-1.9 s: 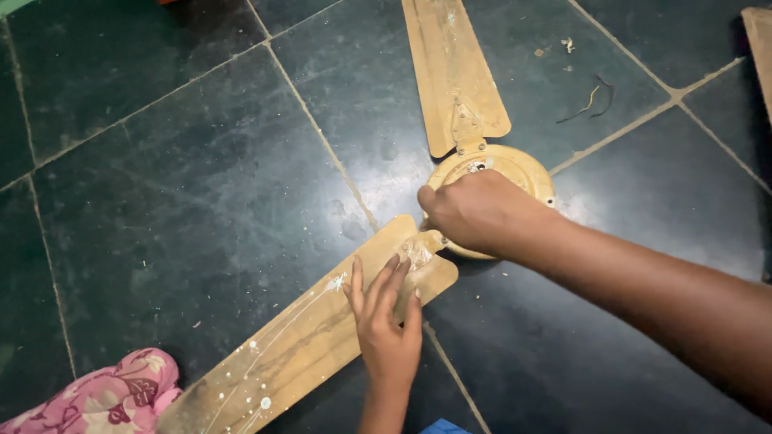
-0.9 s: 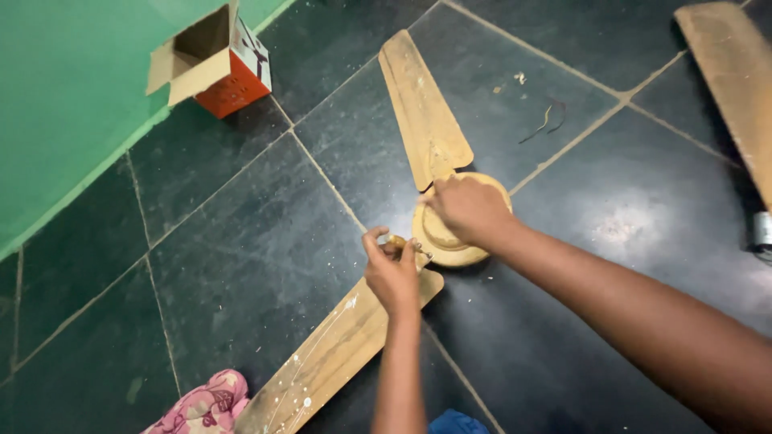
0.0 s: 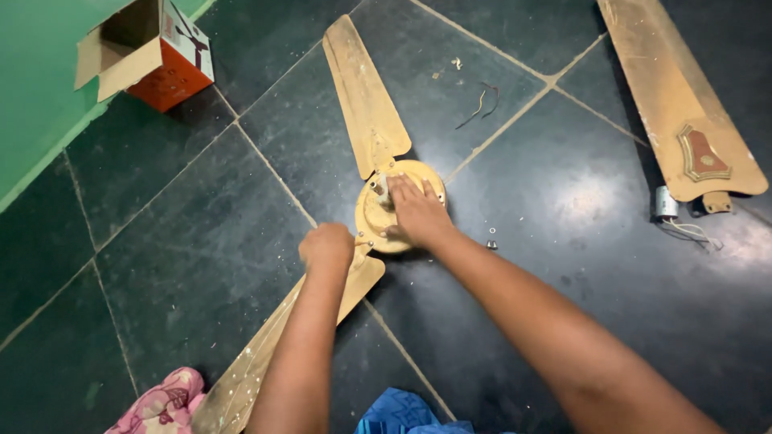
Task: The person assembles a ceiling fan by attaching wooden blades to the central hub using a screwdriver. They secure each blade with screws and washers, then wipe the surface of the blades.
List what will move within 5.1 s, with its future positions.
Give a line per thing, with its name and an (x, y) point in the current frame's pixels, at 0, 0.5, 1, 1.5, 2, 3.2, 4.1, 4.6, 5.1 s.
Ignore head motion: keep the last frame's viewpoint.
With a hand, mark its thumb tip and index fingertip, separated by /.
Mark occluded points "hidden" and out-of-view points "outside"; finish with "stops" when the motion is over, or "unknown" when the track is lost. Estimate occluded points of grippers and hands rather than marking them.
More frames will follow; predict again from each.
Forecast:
left hand: (337, 235)/(337, 238) (353, 225)/(357, 223) (353, 236)/(344, 231) (350, 233)/(343, 230) (345, 230)/(345, 232) (356, 250)/(355, 251) (363, 248)/(340, 248) (363, 252)/(348, 252) (352, 260)/(351, 264)

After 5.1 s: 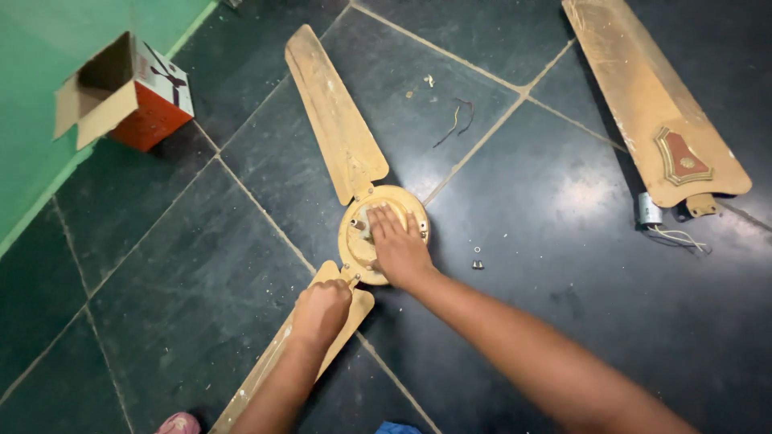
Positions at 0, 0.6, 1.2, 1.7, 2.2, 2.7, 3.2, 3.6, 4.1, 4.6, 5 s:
tan ceiling fan hub with two attached blades: (380, 235) (370, 254) (376, 239) (372, 226) (373, 243) (382, 247) stops
yellow screwdriver: (351, 283) (312, 274) (368, 241) (375, 188) (391, 207) (458, 177) (488, 181) (525, 195) (557, 220) (492, 240) (427, 260)
left hand: (337, 292)/(336, 296) (309, 284)/(328, 279) (337, 378)/(342, 372) (328, 367)/(302, 370) (268, 373)/(247, 353) (313, 376)/(283, 358) (374, 354)/(350, 333) (383, 365)/(372, 343) (414, 284)/(349, 278) (423, 293)/(360, 284) (420, 302)/(379, 285)
right hand: (370, 262)/(372, 207) (356, 278)/(357, 265) (372, 240)/(368, 241) (366, 204)/(371, 190) (386, 226)/(391, 208) (439, 196)/(439, 184) (471, 201)/(466, 197) (517, 213)/(517, 203) (561, 231)/(560, 218) (455, 254)/(442, 233) (437, 277)/(423, 257)

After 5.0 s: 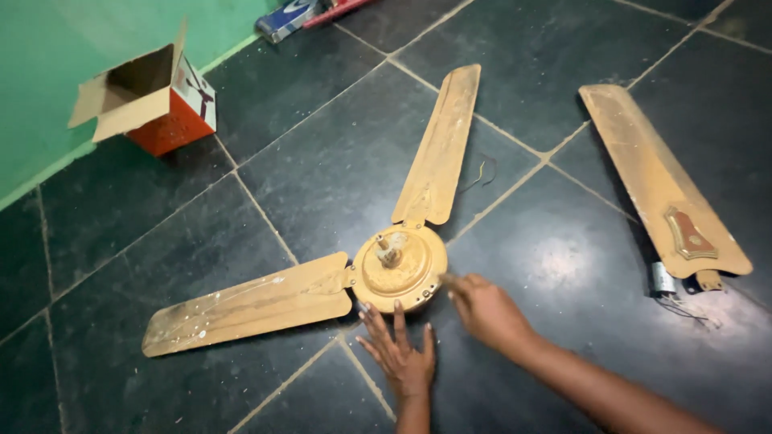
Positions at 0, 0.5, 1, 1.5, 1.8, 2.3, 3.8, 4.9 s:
left hand: (428, 324)/(395, 301) (431, 324)/(398, 301) (431, 323)/(398, 300) (433, 325)/(401, 301) (434, 324)/(403, 301) (431, 326)/(398, 302) (436, 326)/(402, 303) (437, 332)/(381, 309)
right hand: (454, 297)/(442, 278) (452, 282)/(444, 269) (450, 271)/(443, 260) (444, 250)/(438, 244) (458, 265)/(449, 255) (438, 242)/(430, 237) (451, 309)/(441, 287) (380, 301)/(379, 290)

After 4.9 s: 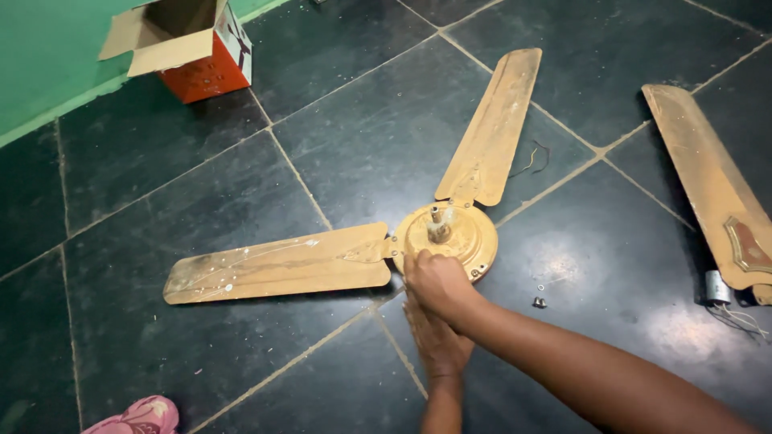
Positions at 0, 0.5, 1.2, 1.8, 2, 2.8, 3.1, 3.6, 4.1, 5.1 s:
yellow screwdriver: hidden hidden (556, 232) (534, 204) (507, 212) (663, 223) (678, 273) (616, 298) (620, 305) (647, 292)
left hand: (471, 314)/(420, 283) (465, 308)/(415, 281) (458, 306)/(406, 285) (463, 300)/(410, 279) (465, 300)/(413, 276) (458, 300)/(410, 278) (454, 303)/(401, 283) (474, 334)/(445, 309) (521, 317)/(511, 299) (548, 293)/(523, 264)
right hand: (418, 275)/(418, 264) (469, 306)/(450, 277) (559, 243)/(559, 223) (538, 221)/(535, 198) (518, 229)/(507, 212) (664, 249)/(661, 209) (678, 292)/(675, 273) (621, 311)/(622, 290) (625, 327)/(635, 304) (655, 286)/(676, 273)

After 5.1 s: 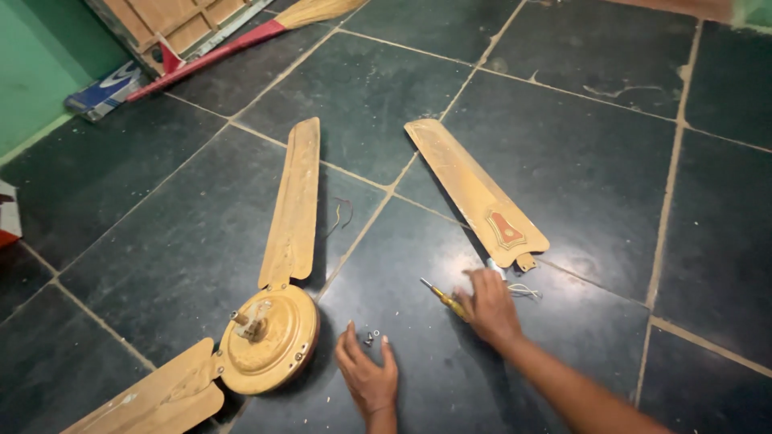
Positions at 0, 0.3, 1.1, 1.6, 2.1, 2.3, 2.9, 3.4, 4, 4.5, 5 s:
yellow screwdriver: (450, 303) (447, 298) (447, 298) (447, 298) (447, 298) (447, 298) (447, 298) (447, 298) (446, 290) (446, 285) (318, 393)
tan fan blade with red emblem: (474, 193) (474, 193) (467, 181) (489, 164) (417, 174) (396, 192) (459, 166) (461, 225) (335, 277) (302, 368) (301, 378)
left hand: (383, 338)/(349, 322) (379, 333)/(339, 321) (383, 337)/(348, 316) (382, 337)/(346, 318) (373, 335)/(349, 319) (365, 333)/(358, 316) (311, 302)/(329, 287) (295, 332)/(304, 315) (239, 396)/(263, 366) outside outside
right hand: (459, 292)/(468, 274) (542, 243)/(565, 244) (482, 248)/(519, 208) (525, 188)/(531, 190) (442, 224)/(436, 222) (412, 253)/(408, 251) (492, 214)/(455, 205) (462, 260)/(456, 252) (395, 267)/(386, 269) (455, 285)/(450, 270) (334, 395)/(319, 369)

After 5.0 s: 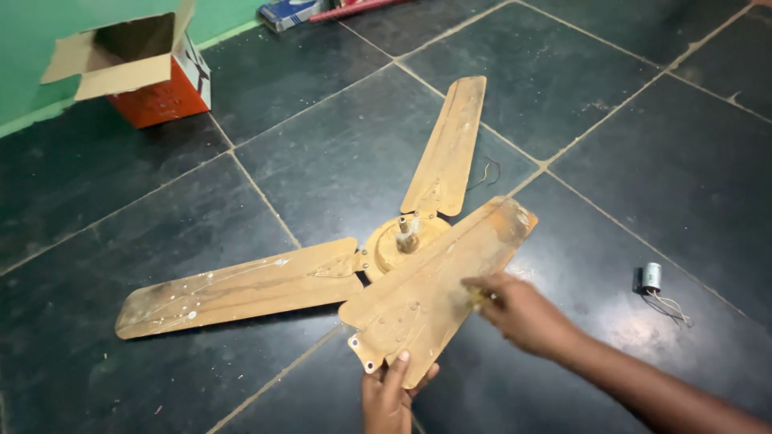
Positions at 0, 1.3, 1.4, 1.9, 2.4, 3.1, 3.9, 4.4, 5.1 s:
yellow screwdriver: (479, 294) (456, 321) (458, 311) (447, 333) (437, 345) (447, 335) (418, 365) (437, 345) (428, 357)
left hand: (403, 354)/(398, 331) (419, 365)/(404, 335) (419, 367)/(404, 336) (410, 362)/(398, 342) (413, 363)/(395, 332) (404, 362)/(380, 328) (408, 361)/(396, 332) (408, 364)/(397, 335) (408, 364)/(391, 331)
right hand: (481, 305)/(468, 281) (461, 329)/(453, 311) (466, 321)/(454, 298) (461, 344)/(444, 313) (458, 353)/(439, 324) (465, 346)/(445, 318) (446, 376)/(425, 341) (452, 367)/(432, 331) (453, 375)/(430, 340)

